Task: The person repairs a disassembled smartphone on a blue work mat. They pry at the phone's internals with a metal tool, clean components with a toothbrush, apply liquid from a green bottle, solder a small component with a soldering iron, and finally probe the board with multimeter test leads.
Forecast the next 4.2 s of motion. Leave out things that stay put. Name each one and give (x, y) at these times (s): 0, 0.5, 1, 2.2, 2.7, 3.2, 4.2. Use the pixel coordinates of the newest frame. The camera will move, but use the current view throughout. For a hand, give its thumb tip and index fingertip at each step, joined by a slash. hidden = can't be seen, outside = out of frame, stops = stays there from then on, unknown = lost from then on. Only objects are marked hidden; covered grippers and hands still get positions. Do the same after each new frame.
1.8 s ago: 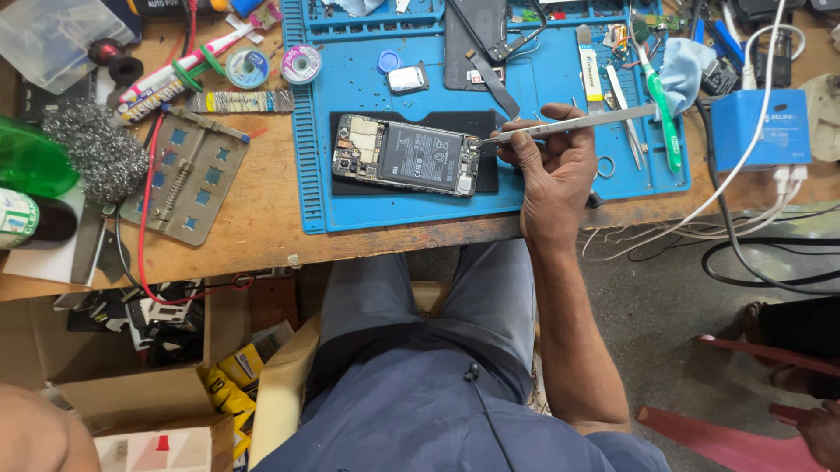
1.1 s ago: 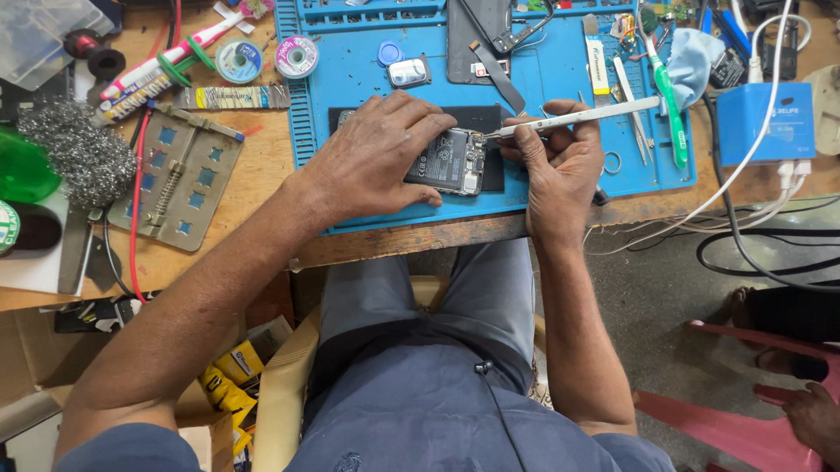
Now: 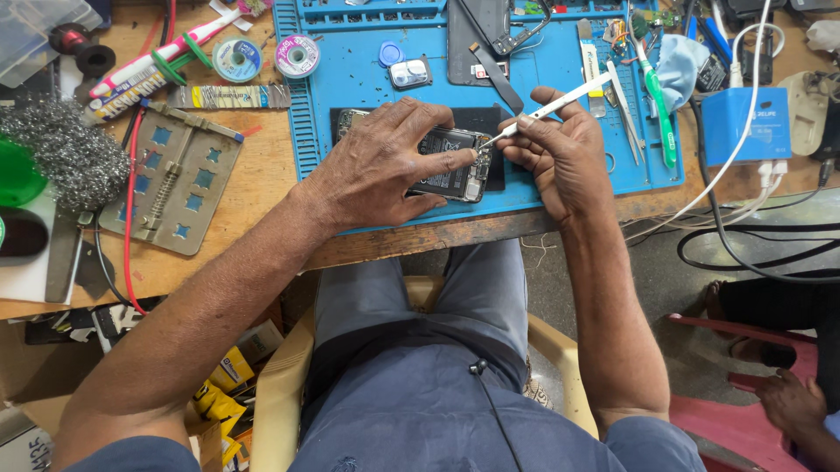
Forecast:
opened smartphone: (415, 156) (414, 156) (412, 158) (414, 159) (418, 161) (425, 161) (384, 137)
long metal tweezers: (551, 108) (561, 108) (564, 110) (574, 114) (553, 104) (547, 106) (623, 86)
small circuit board: (482, 161) (482, 161) (482, 161) (482, 161) (482, 161) (482, 161) (473, 137)
left hand: (437, 206)/(472, 156) (436, 205)/(473, 156) (436, 201)/(468, 154) (434, 207)/(456, 133) (437, 211)/(467, 148) (433, 219)/(475, 158) (440, 148)/(463, 110)
right hand: (528, 118)/(536, 93) (536, 112)/(555, 89) (537, 112)/(560, 90) (540, 121)/(558, 97) (535, 114)/(543, 83) (536, 113)/(539, 79) (603, 128)/(628, 92)

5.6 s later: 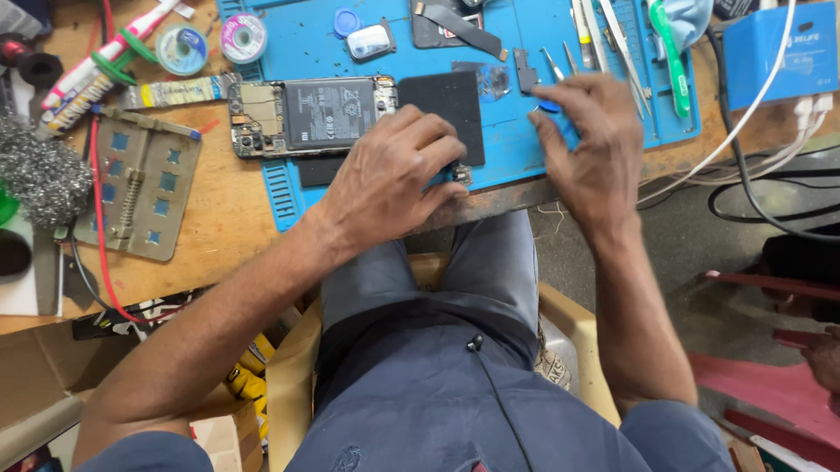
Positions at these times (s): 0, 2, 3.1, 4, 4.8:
small circuit board: (459, 173) (461, 128) (461, 128) (461, 128) (464, 139)
green and white toothbrush: (667, 39) hidden outside outside (568, 215)
left hand: (455, 192)/(452, 154) outside outside outside (455, 156)/(465, 132)
right hand: (531, 121)/(537, 92) outside outside (79, 211)/outside (562, 229)/(569, 187)

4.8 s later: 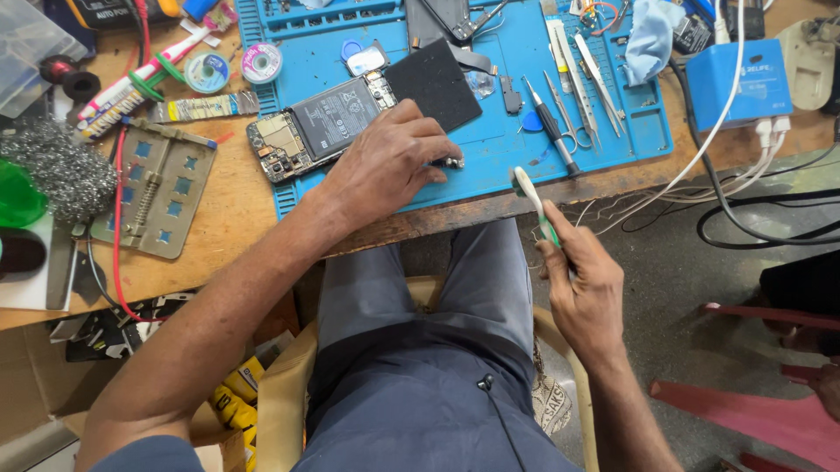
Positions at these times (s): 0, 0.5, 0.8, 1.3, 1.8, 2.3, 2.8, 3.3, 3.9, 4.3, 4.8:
small circuit board: (450, 161) (457, 188) stops
green and white toothbrush: (549, 229) (539, 216) (524, 221) (527, 211) (526, 213) (590, 196) (531, 212) (577, 184) (539, 212) (572, 213) (523, 205)
left hand: (442, 178)/(451, 155) (443, 192)/(452, 152) (448, 189)/(446, 127) (452, 185)/(454, 109) (450, 187)/(452, 112) (451, 190)/(452, 118) (450, 192)/(451, 126) (449, 191)/(452, 132) (451, 195)/(451, 138) (450, 199)/(457, 164) (447, 195)/(450, 150)
right hand: (546, 247)/(550, 206) (537, 237)/(523, 194) (523, 242)/(499, 198) (528, 232)/(498, 188) (537, 240)/(500, 199) (589, 225)/(563, 181) (531, 232)/(498, 190) (578, 216)/(558, 177) (548, 230)/(505, 190) (570, 228)/(564, 191) (526, 229)/(498, 191)

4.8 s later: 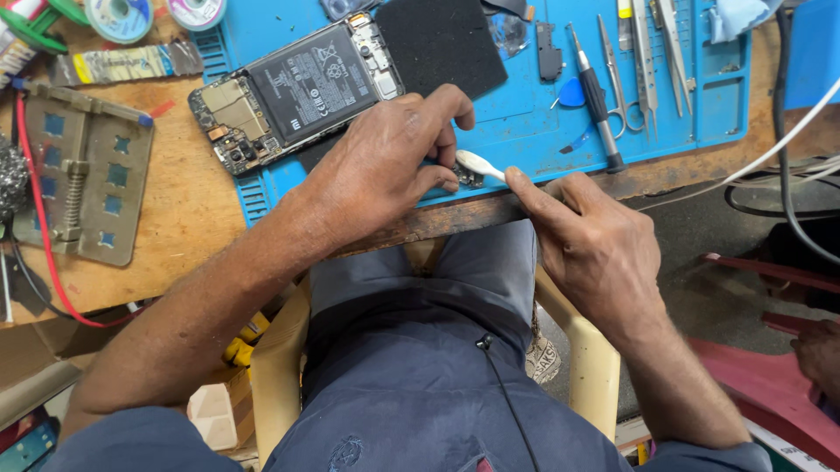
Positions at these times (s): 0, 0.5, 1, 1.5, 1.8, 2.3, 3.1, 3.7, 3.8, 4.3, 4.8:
green and white toothbrush: (545, 197) (626, 209) (599, 215) (599, 218) (603, 210) (570, 206) (631, 198) (598, 210) (609, 205) (643, 206) (609, 230)
left hand: (454, 181)/(461, 127) (456, 186)/(460, 135) (453, 191)/(458, 165) (453, 187)/(459, 164) (455, 188)/(458, 165) (456, 182)/(458, 134) (459, 184)/(457, 139) (458, 184)/(459, 141) (460, 184)/(460, 139) (459, 187)/(461, 141) (455, 179)/(461, 162)
right hand: (544, 223)/(517, 179) (612, 225)/(601, 181) (585, 218)/(587, 182) (579, 218)/(582, 185) (580, 212)/(582, 179) (532, 206)/(508, 172) (609, 207)/(599, 173) (547, 210)/(522, 178) (553, 206)/(530, 175) (591, 199)/(573, 170) (590, 225)/(600, 197)

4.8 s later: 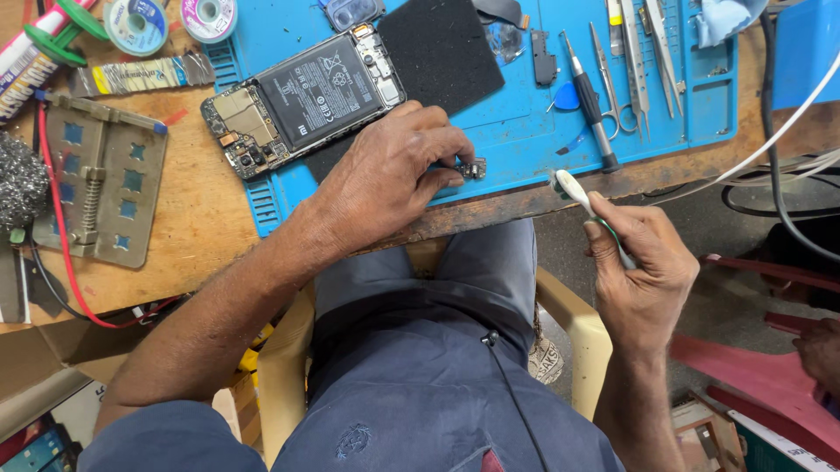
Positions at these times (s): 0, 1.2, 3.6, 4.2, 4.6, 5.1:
green and white toothbrush: (606, 228) (575, 216) (657, 18) stops
yellow soldering iron: hidden hidden (796, 325) (599, 207) (571, 224) (569, 224)
left hand: (456, 180)/(462, 163) (449, 185)/(456, 174) (451, 181)/(459, 148) stops
right hand: (588, 223)/(597, 196) (533, 211)/(528, 190) (733, 331)/(741, 306) (567, 196)/(581, 179) (535, 205)/(549, 194) (533, 203)/(547, 194)

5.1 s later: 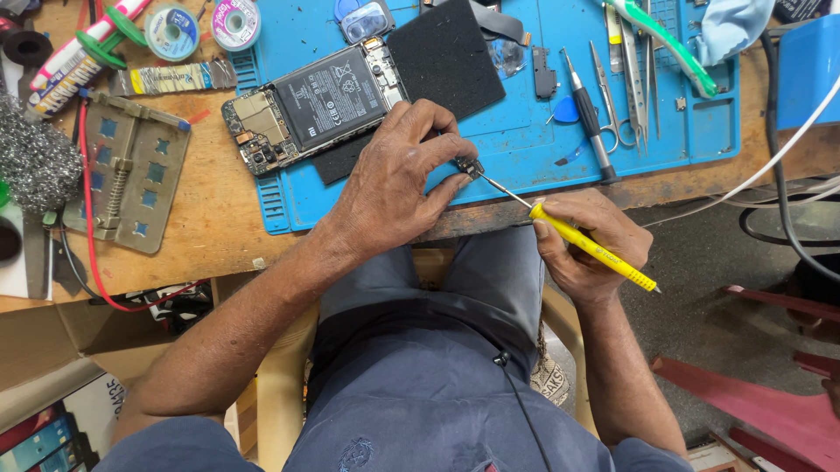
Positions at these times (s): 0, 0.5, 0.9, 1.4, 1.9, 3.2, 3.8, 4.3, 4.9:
yellow soldering iron: (572, 235) (570, 234) (574, 232) (570, 231) (571, 233) (633, 321) (596, 215) (587, 217) (585, 217)
right hand: (537, 212)/(551, 204) (534, 213)/(548, 202) (538, 210)/(550, 201) (534, 212)/(547, 201) (538, 212)/(550, 202) (604, 320)/(628, 291) (562, 195)/(563, 183) (549, 194)/(554, 185) (548, 194)/(553, 185)

